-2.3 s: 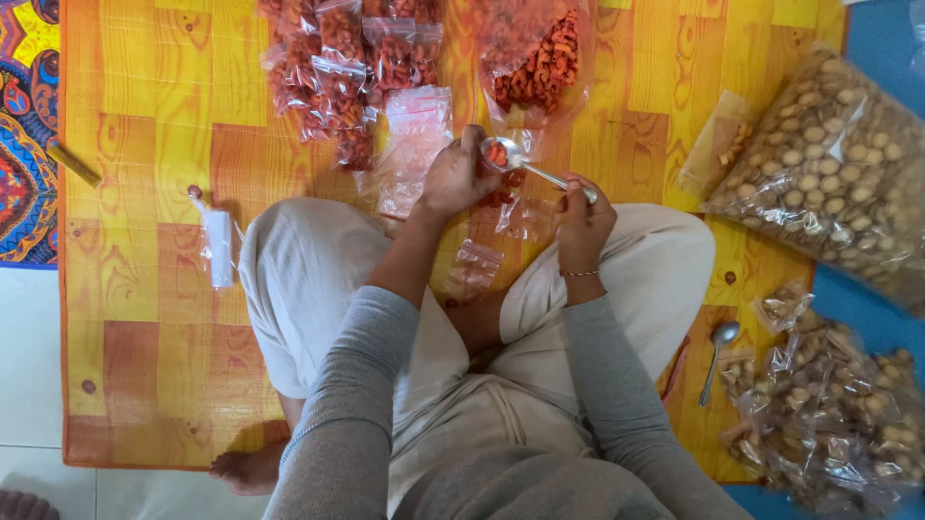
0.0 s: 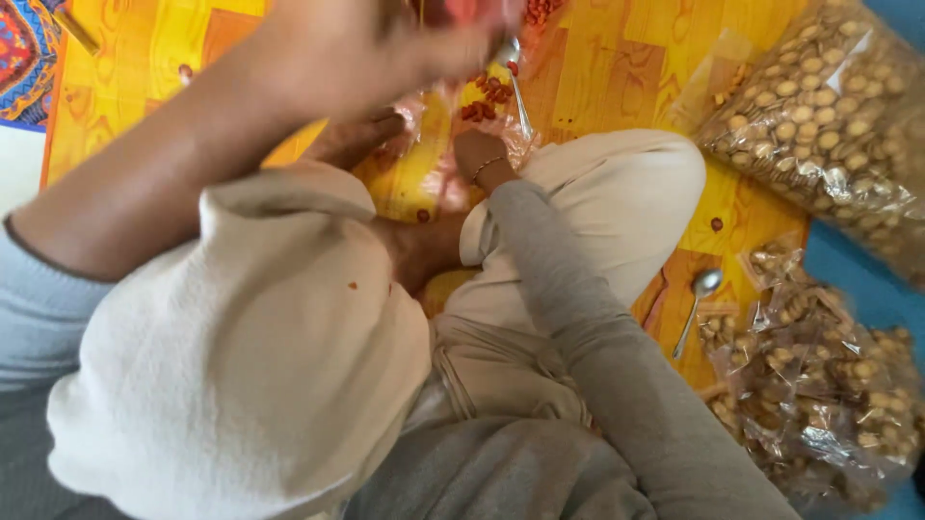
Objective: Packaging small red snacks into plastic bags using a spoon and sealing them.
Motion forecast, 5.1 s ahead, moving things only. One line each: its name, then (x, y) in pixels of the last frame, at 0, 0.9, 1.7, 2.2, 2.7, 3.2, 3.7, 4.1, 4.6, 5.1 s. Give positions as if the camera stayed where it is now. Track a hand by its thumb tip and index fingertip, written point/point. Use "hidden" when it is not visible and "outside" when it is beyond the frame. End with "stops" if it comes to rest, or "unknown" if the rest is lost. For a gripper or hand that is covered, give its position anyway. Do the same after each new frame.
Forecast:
small zip bag of red snacks: (480, 14) outside outside (505, 4) (514, 11) (530, 7) (518, 6) (514, 21) (514, 19) (491, 9)
left hand: (500, 26)/(473, 23) outside outside (524, 19)/outside (528, 22)/outside (536, 11)/outside outside outside outside (467, 31)/outside
right hand: (466, 162)/(466, 164) (498, 99)/(502, 102) (439, 59)/(452, 52) (528, 10)/outside outside outside outside outside outside outside

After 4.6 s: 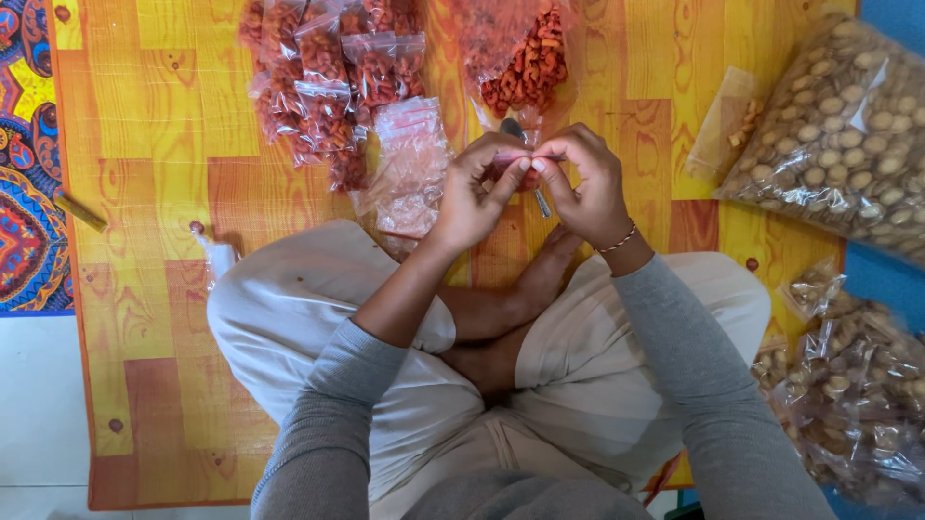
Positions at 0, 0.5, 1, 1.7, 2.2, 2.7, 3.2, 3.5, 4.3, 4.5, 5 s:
small zip bag of red snacks: (520, 172) (489, 145) (397, 27) (437, 44) stops
small clear zip bag: hidden hidden (449, 187) (448, 200) (408, 124) (477, 171) (485, 198) (503, 203) (504, 207) (506, 203) (499, 198)
left hand: (527, 161)/(531, 156) (473, 182)/(442, 146) (488, 244)/(478, 199) (496, 247)/(477, 211) (424, 159)/(406, 131) (467, 181)/(470, 175) (508, 202)/(498, 204) (505, 207)/(492, 207) (520, 233)/(512, 184) (521, 227)/(503, 181) (522, 210)/(502, 183)
right hand: (536, 156)/(536, 156) (510, 127)/(507, 119) (417, 0)/(406, 5) (437, 120)/(439, 126) (422, 95)/(417, 96) (508, 157)/(499, 152) (543, 183)/(546, 172) (521, 192)/(528, 184) (506, 208)/(509, 206) (509, 200)/(501, 197) (531, 166)/(542, 157)

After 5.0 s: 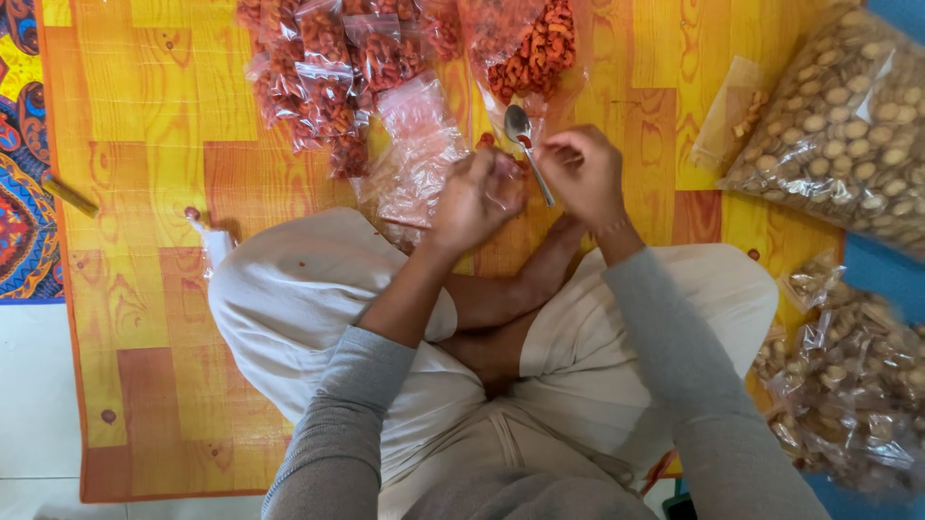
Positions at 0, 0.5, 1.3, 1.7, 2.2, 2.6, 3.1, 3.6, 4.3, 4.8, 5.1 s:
metal spoon: (529, 153) (521, 141) (541, 123) (539, 120) (579, 118) (581, 139) (558, 149) (526, 170) (552, 127) (531, 133) (535, 124)
small clear zip bag: (502, 185) (484, 179) (490, 182) (486, 176) (485, 165) (485, 161) (494, 161) (493, 169) (475, 167) (478, 169) (478, 175)
left hand: (524, 197)/(504, 169) (515, 196)/(486, 166) (514, 197)/(490, 165) (513, 194)/(485, 161) (511, 177)/(483, 144) (513, 169)/(485, 138) (507, 178)/(487, 139) (507, 172)/(489, 150) (496, 170)/(466, 150) (496, 179)/(468, 152) (494, 182)/(465, 156)
right hand: (533, 152)/(544, 143) (524, 162)/(547, 163) (563, 128)/(564, 124) (570, 129)/(560, 123) (634, 119)/(618, 117) (640, 130)/(624, 129) (601, 136)/(585, 138) (540, 175)/(524, 169) (578, 144)/(576, 138) (559, 142)/(556, 136) (571, 138)/(565, 132)

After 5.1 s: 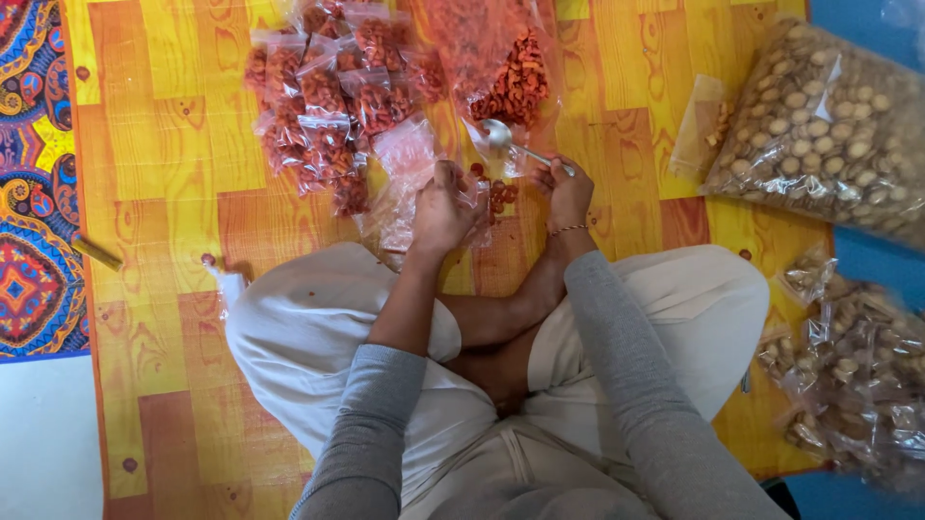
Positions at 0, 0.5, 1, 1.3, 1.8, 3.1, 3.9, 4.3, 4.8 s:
metal spoon: (523, 149) (512, 145) (530, 141) (545, 150) (508, 187) (505, 155) (526, 188) (488, 211) (533, 166)
right hand: (557, 158)/(552, 154) (537, 152)/(533, 149) (570, 152)/(559, 146) (605, 151)/(591, 148) (540, 187)/(531, 185) (536, 170)/(531, 164) (575, 194)/(565, 188) (507, 223)/(495, 216) (554, 179)/(555, 173)

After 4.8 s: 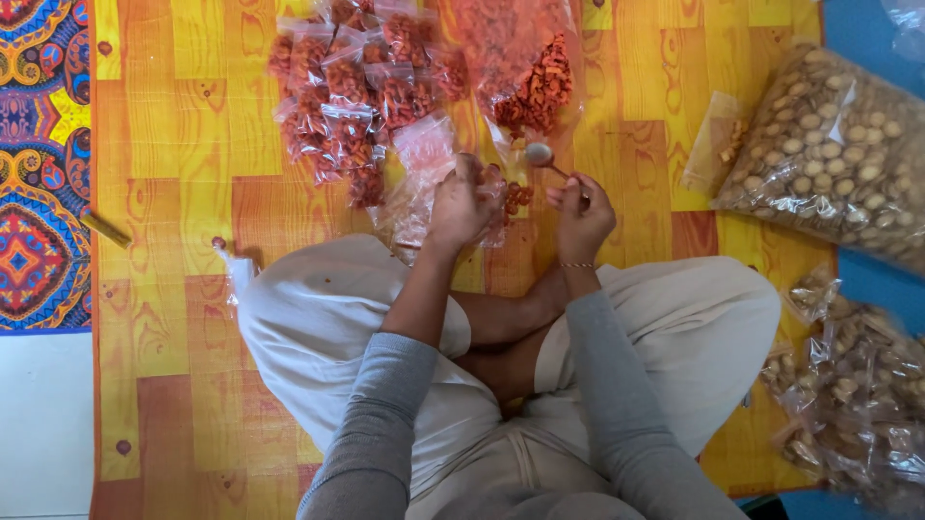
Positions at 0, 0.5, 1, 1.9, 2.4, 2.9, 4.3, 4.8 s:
metal spoon: (554, 168) (531, 149) (526, 152) (533, 197) (540, 182) (534, 146) (540, 173) (562, 151)
right hand: (575, 181)/(575, 176) (553, 168)/(551, 160) (559, 175)/(553, 166) (572, 210)/(564, 202) (575, 211)/(571, 199) (556, 155)/(554, 150) (580, 165)/(567, 165) (597, 154)/(589, 153)

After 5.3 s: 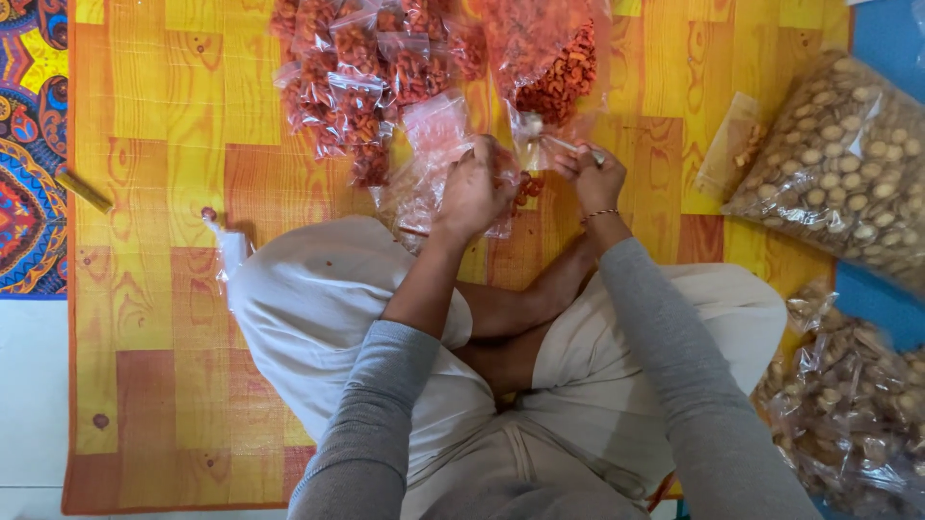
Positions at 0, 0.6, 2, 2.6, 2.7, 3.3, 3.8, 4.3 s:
metal spoon: (554, 139) (562, 135) (573, 152) (546, 132) (545, 132) (583, 134) (555, 189) (556, 182)
right hand: (586, 146)/(579, 142) (604, 150)/(594, 146) (616, 175)/(605, 168) (575, 143)/(570, 137) (575, 142)/(567, 139) (627, 151)/(619, 146) (598, 198)/(589, 190) (592, 208)/(584, 197)

